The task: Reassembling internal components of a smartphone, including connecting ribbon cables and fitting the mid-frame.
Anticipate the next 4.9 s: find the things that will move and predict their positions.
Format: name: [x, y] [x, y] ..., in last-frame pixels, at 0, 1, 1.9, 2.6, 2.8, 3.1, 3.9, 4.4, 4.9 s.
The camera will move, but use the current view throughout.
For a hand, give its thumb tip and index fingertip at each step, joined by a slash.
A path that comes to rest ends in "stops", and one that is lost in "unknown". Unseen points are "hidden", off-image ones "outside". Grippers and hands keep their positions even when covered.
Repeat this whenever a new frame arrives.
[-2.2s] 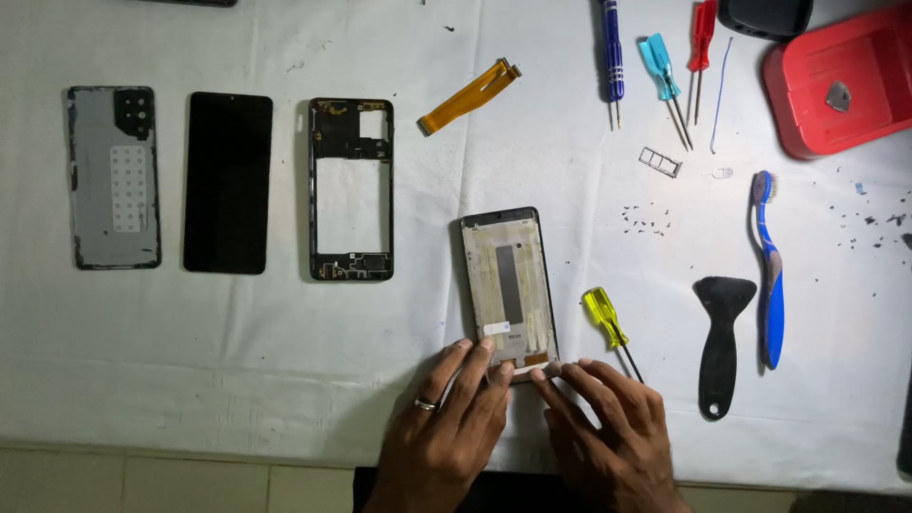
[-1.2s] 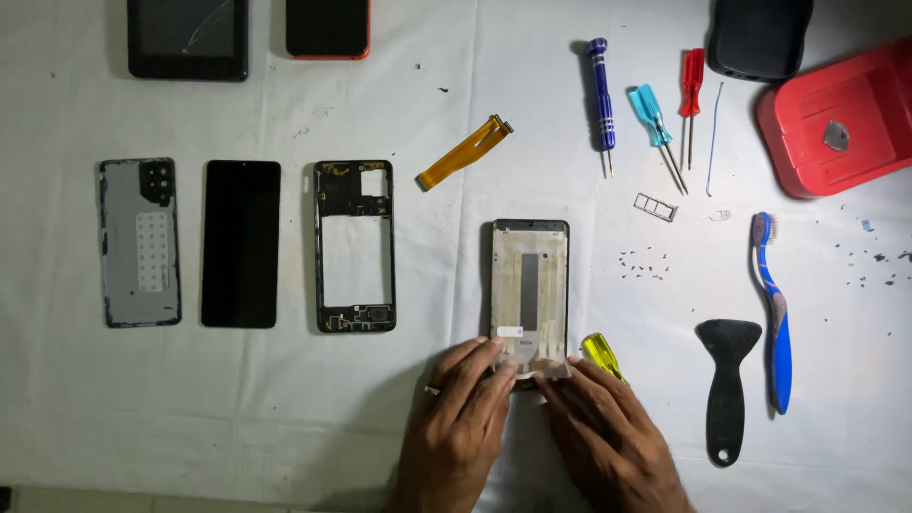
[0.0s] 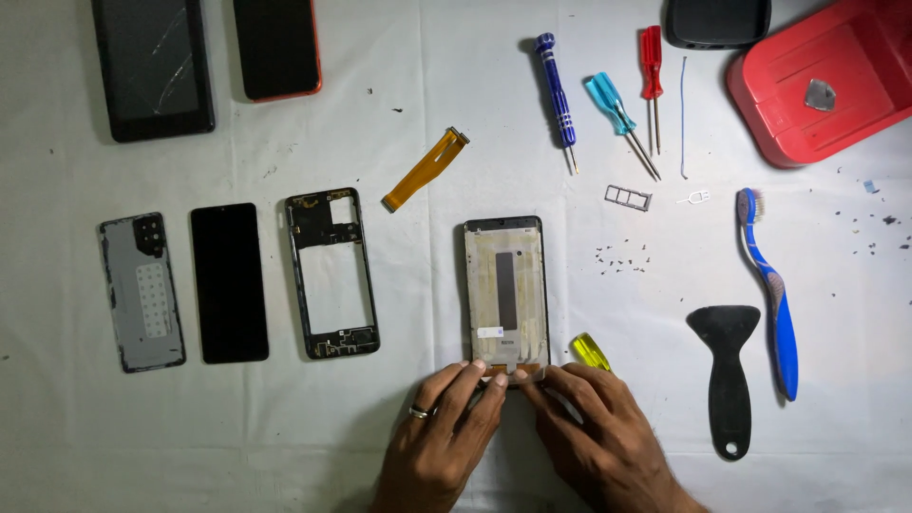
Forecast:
left hand: [500, 394]/[500, 373] [499, 396]/[496, 373] [497, 401]/[492, 379] [498, 405]/[492, 375] [499, 414]/[490, 383] stops
right hand: [548, 409]/[526, 378] [549, 415]/[531, 396] [536, 404]/[513, 379] [540, 404]/[520, 380] [541, 405]/[516, 378] [544, 406]/[519, 381] [541, 409]/[514, 379] stops

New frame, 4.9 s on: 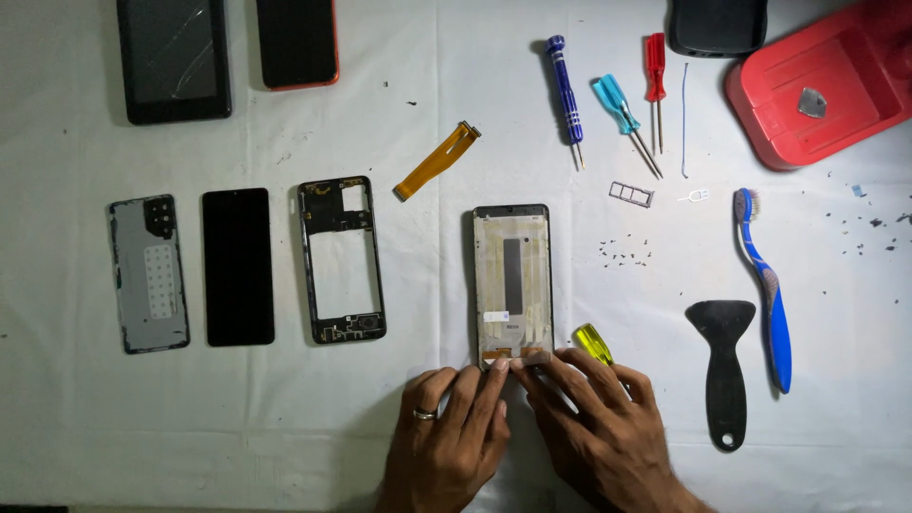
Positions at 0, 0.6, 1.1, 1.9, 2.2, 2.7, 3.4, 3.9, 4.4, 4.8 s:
smartphone chassis with battery and circuit board: [513, 288] [513, 286] [514, 286] [511, 288] [512, 288] [512, 287] [511, 287] [512, 292] [549, 273] [496, 301]
left hand: [499, 402]/[501, 358] [501, 403]/[502, 357] [500, 402]/[495, 361] [497, 402]/[498, 356] [496, 404]/[500, 361] [498, 402]/[497, 361] [497, 395]/[501, 354] [477, 396]/[468, 332] [512, 404]/[514, 375] [488, 395]/[491, 369]
right hand: [542, 395]/[518, 360] [546, 393]/[518, 357] [541, 389]/[520, 357] [554, 394]/[535, 377] [538, 387]/[519, 356] [544, 387]/[520, 352] [538, 384]/[516, 351] [522, 384]/[513, 356] [552, 365]/[568, 365] [533, 388]/[523, 391]

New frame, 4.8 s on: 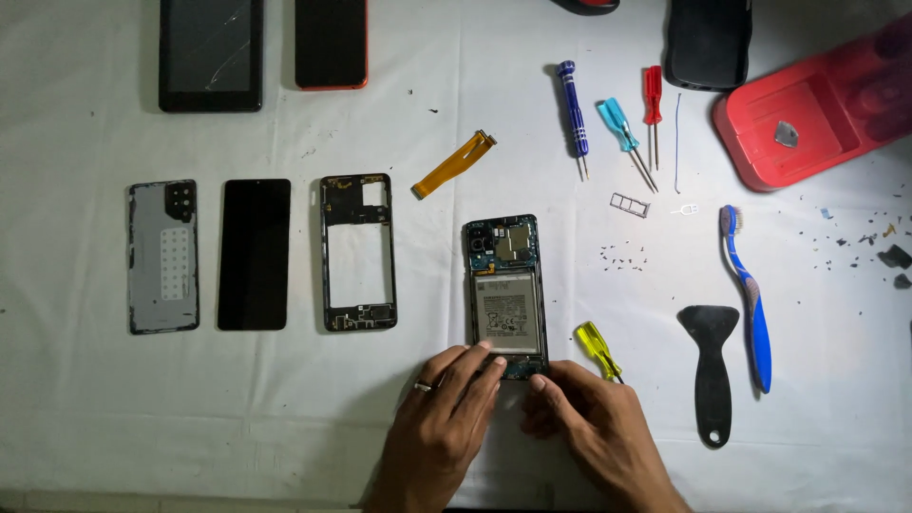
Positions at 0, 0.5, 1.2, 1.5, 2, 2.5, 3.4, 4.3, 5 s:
orange and black ribbon cable: [455, 165] [455, 165] [455, 165] [455, 165] [455, 165] [455, 165] [455, 165] [455, 165] [433, 185]
right hand: [536, 382]/[525, 388] [546, 379]/[553, 376] [533, 379]/[518, 357] [537, 396]/[521, 363] [536, 398]/[524, 361] [538, 399]/[523, 364] [541, 379]/[523, 356] [455, 194]/[430, 162] [422, 200]/[414, 181]

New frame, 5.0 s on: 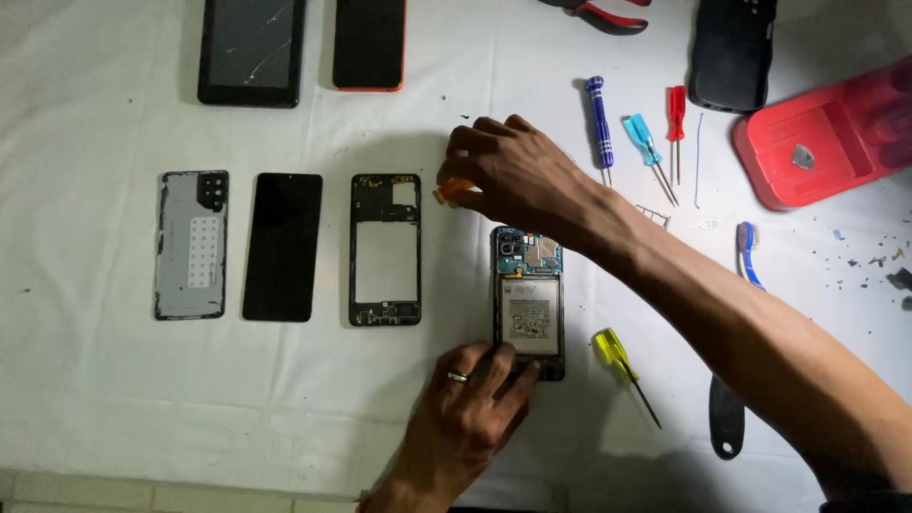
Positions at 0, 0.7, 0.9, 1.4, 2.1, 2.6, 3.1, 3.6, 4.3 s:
orange and black ribbon cable: [457, 187] [566, 247] [586, 305] [575, 309] [560, 310] [554, 310] [553, 317] [546, 317] [545, 319]
right hand: [449, 200]/[442, 181] [548, 217]/[553, 201] [581, 299]/[599, 260] [588, 277]/[576, 292] [554, 272]/[546, 263] [555, 266]/[547, 259] [562, 279]/[567, 275] [550, 279]/[556, 273] [549, 276]/[553, 272]

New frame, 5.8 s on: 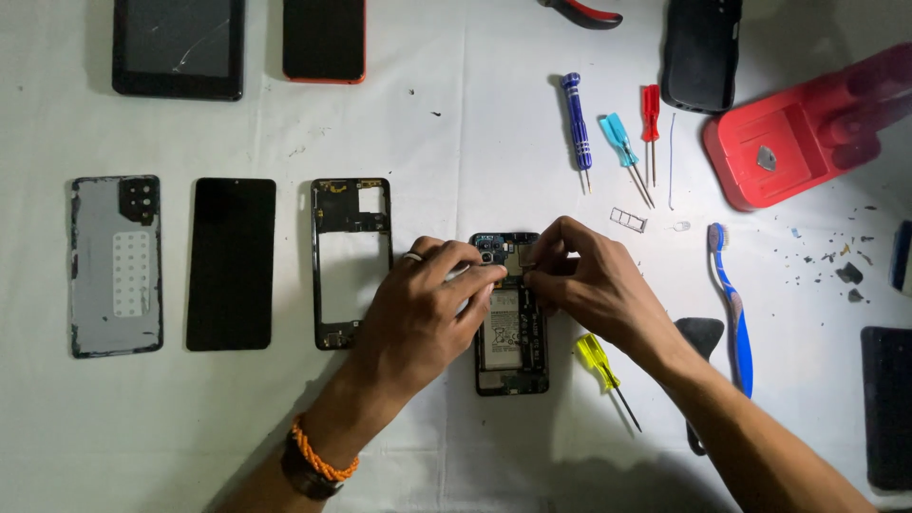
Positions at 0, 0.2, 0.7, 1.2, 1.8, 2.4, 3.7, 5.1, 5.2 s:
left hand: [486, 285]/[499, 266] [493, 304]/[512, 276] [498, 304]/[512, 274] [502, 296]/[519, 265] [515, 287]/[514, 267] [495, 302]/[495, 305] [526, 401]/[523, 368] [514, 417]/[520, 367] [517, 415]/[521, 368]
right hand: [532, 282]/[532, 273] [526, 277]/[533, 270] [556, 288]/[541, 275] [543, 297]/[528, 271] [556, 298]/[531, 272] [554, 350]/[547, 340] [547, 382]/[544, 366] [542, 386]/[534, 377] [541, 387]/[530, 376]

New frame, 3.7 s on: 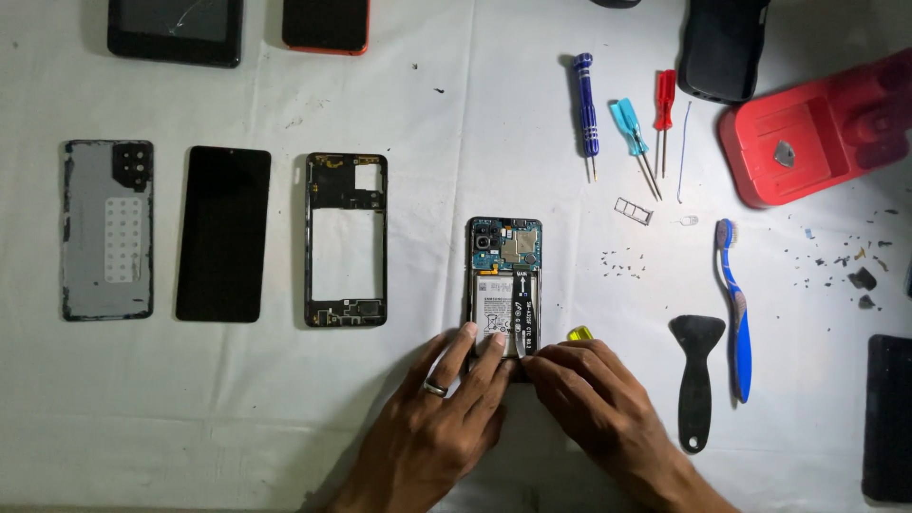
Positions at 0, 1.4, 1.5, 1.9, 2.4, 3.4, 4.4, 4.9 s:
left hand: [509, 394]/[508, 360] [497, 409]/[506, 359] [499, 408]/[506, 360] [497, 409]/[507, 360] [495, 403]/[505, 360] [501, 404]/[507, 360] [516, 396]/[528, 350] [506, 333]/[531, 311]
right hand: [533, 376]/[530, 360] [528, 379]/[520, 370] [527, 380]/[516, 369] [526, 388]/[516, 364] [537, 381]/[526, 368] [539, 377]/[532, 369] outside unknown

